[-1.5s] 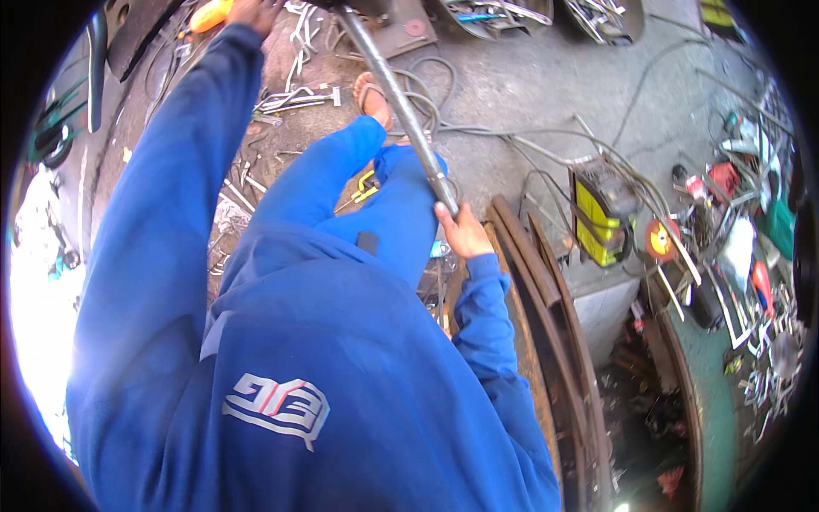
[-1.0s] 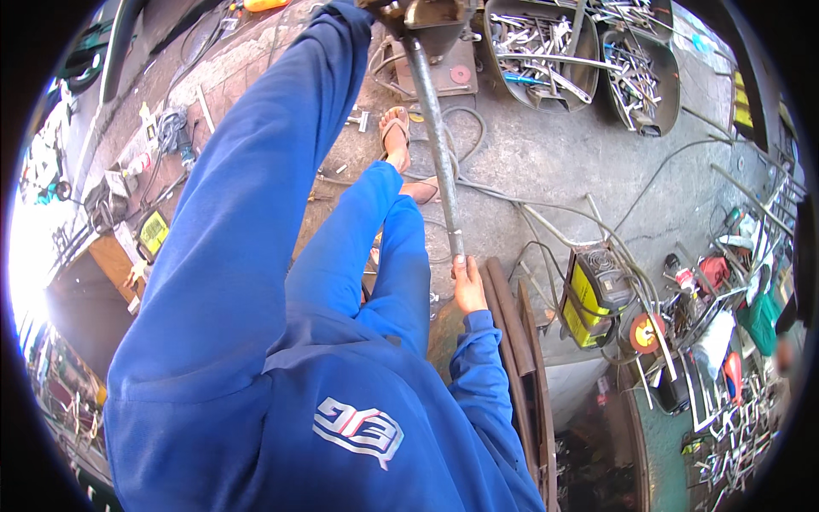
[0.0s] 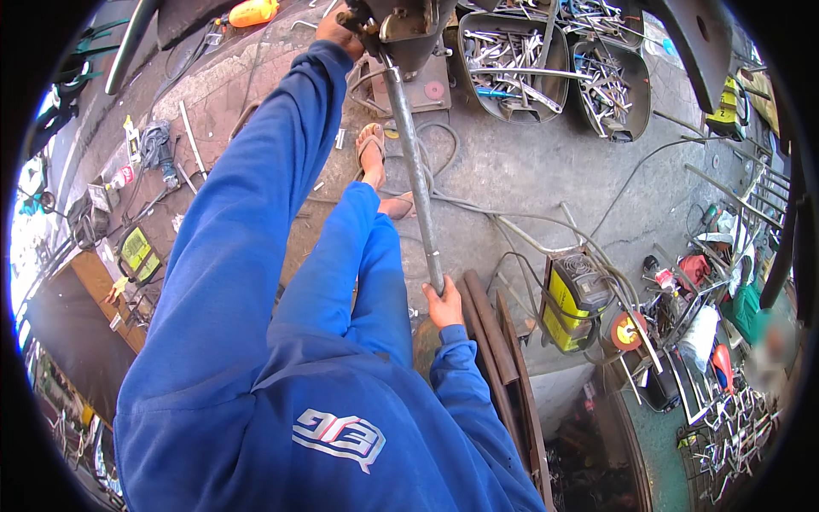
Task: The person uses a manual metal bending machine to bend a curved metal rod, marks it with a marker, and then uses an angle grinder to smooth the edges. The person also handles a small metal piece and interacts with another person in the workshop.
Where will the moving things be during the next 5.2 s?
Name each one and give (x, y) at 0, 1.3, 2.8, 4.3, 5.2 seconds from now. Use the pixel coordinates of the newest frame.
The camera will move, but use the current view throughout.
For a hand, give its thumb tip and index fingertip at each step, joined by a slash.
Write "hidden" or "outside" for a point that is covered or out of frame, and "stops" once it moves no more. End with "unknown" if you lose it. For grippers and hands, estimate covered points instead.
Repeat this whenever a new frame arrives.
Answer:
long steel lever handle: (416, 173) (417, 169) (414, 160) (401, 155) (395, 150)
left hand: (339, 10)/(348, 3) (364, 6)/(372, 3) (217, 29)/(189, 27) (313, 227)/(309, 212) (321, 228)/(321, 218)
right hand: (424, 287)/(440, 278) (424, 279)/(429, 275) (420, 265)/(427, 255) (408, 244)/(423, 236) (404, 238)/(413, 230)

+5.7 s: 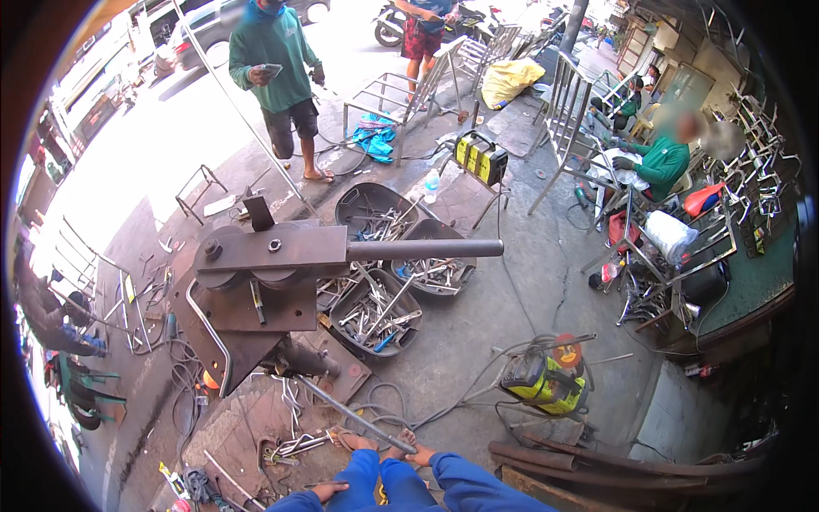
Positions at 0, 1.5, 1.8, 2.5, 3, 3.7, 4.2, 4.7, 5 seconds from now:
long steel lever handle: (354, 416) (370, 413) stops
left hand: (348, 485)/(348, 483) (281, 367)/(279, 359) (289, 364)/(288, 357) stops
right hand: (404, 457)/(412, 447) (423, 458)/(431, 447) stops

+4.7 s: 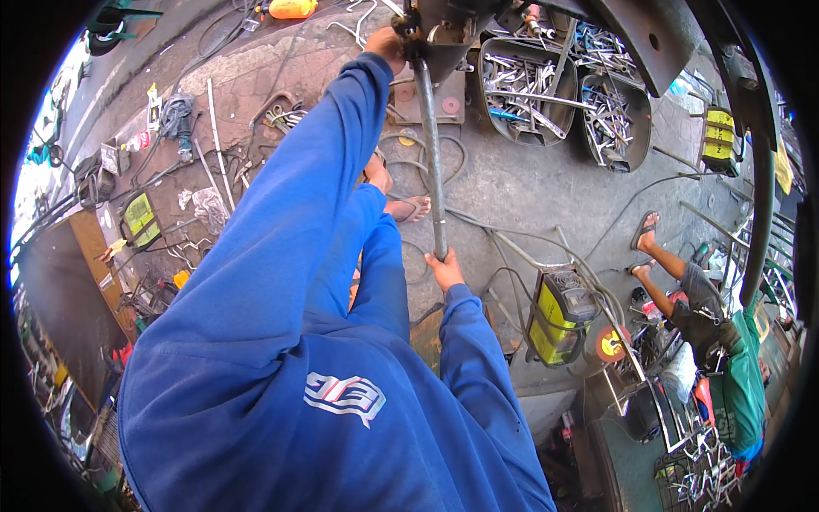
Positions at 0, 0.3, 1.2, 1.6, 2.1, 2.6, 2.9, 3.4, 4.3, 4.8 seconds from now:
long steel lever handle: (433, 156) (433, 157) (435, 164) (432, 166) (432, 171) (431, 170) (431, 172) (429, 172) (424, 173) (425, 166)
left hand: (408, 45)/(419, 38) (404, 47)/(412, 40) (414, 46)/(413, 40) (408, 52)/(415, 39) (406, 32)/(410, 29) (399, 29)/(407, 31) (401, 28)/(409, 32) (413, 32)/(415, 38) (403, 50)/(405, 53) (380, 57)/(389, 61)
right hand: (427, 254)/(438, 250) (425, 255)/(440, 249) (428, 258)/(446, 254) (425, 267)/(436, 264) (422, 270)/(430, 273) (419, 273)/(427, 273) (418, 273)/(425, 276) (398, 261)/(409, 261) (414, 268)/(424, 267) (416, 269)/(430, 264)

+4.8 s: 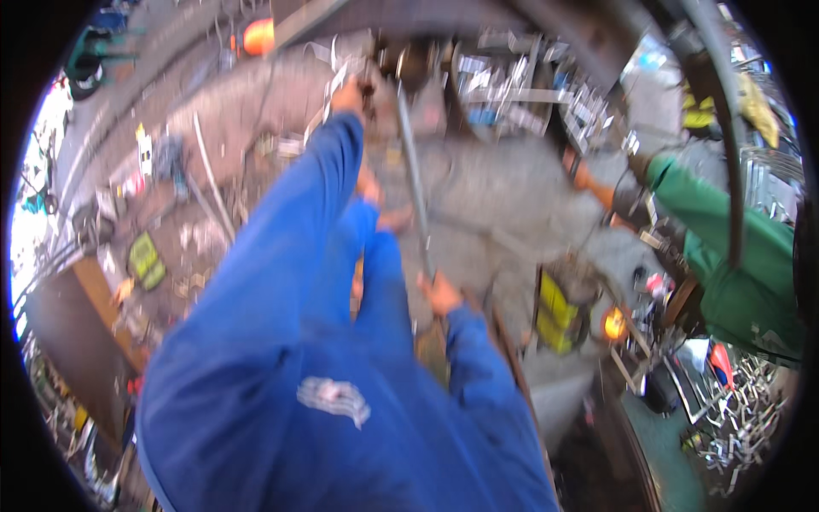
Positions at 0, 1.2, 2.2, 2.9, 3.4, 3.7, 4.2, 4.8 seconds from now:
left hand: (358, 81)/(366, 83) (379, 135)/(382, 135) (414, 193)/(424, 191) (414, 196)/(423, 199) (416, 200)/(425, 205) (420, 197)/(425, 203) (418, 196)/(427, 201) (424, 194)/(434, 200)
right hand: (419, 278)/(432, 272) (411, 286)/(425, 276) (420, 293)/(429, 283) stops

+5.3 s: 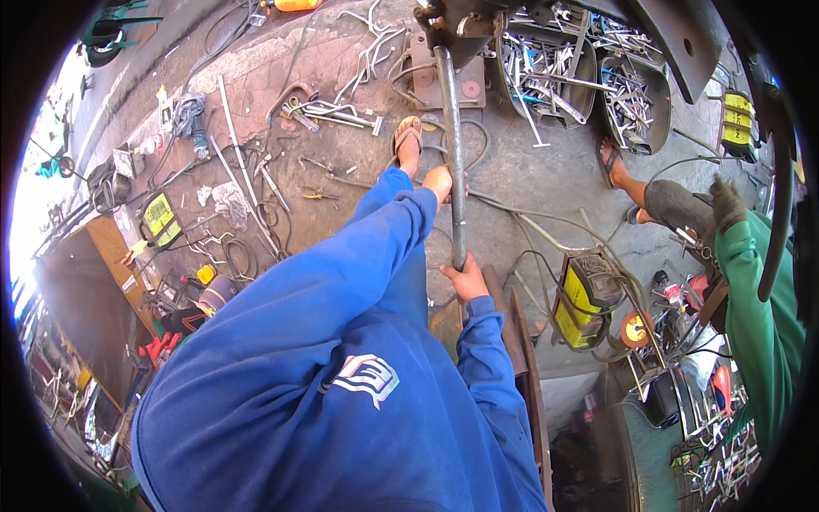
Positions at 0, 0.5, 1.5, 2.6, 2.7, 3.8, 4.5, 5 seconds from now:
left hand: (456, 168)/(463, 174) (454, 167)/(463, 174) (439, 75)/(436, 70) (296, 163)/(295, 160) (293, 168)/(295, 164) outside unknown
right hand: (442, 268)/(456, 256) (441, 265)/(454, 259) (445, 225)/(461, 218) (509, 203)/(514, 183) (504, 208)/(508, 189) outside unknown

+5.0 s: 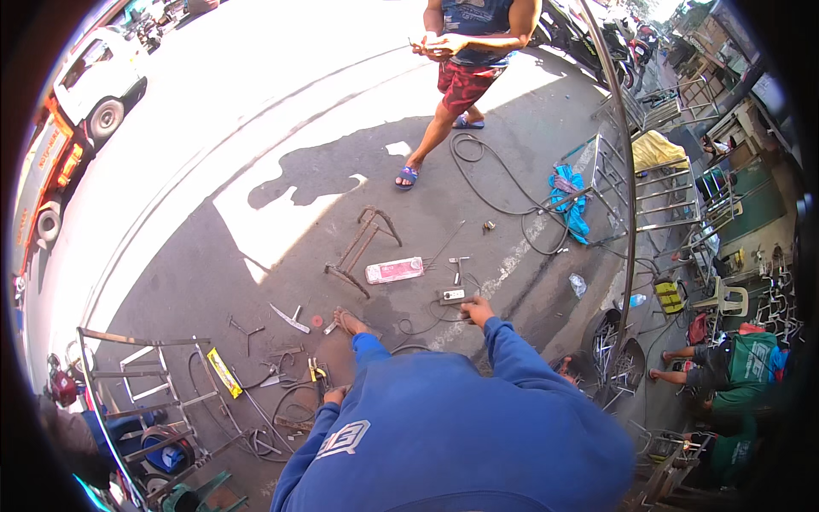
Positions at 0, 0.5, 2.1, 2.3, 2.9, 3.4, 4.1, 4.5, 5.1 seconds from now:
small bent chrome bracket with bolts: hidden hidden (367, 182) (367, 182) (367, 182) (367, 182) (365, 208) (353, 201) (332, 230)
left hand: (343, 387)/(345, 390) (277, 253)/(279, 256) (329, 196)/(335, 199) (329, 192)/(336, 196) (333, 201)/(339, 205) (327, 213)/(334, 217) (318, 205)/(323, 201) (322, 206)/(327, 202) (315, 218)/(318, 216)
right hand: (462, 308)/(462, 305) (450, 303)/(451, 301) (460, 262)/(459, 265) (458, 263)/(458, 266) (455, 258)/(456, 262) (455, 266)/(457, 269) (435, 211)/(429, 228) (413, 219)/(408, 226) (399, 253)/(393, 252)

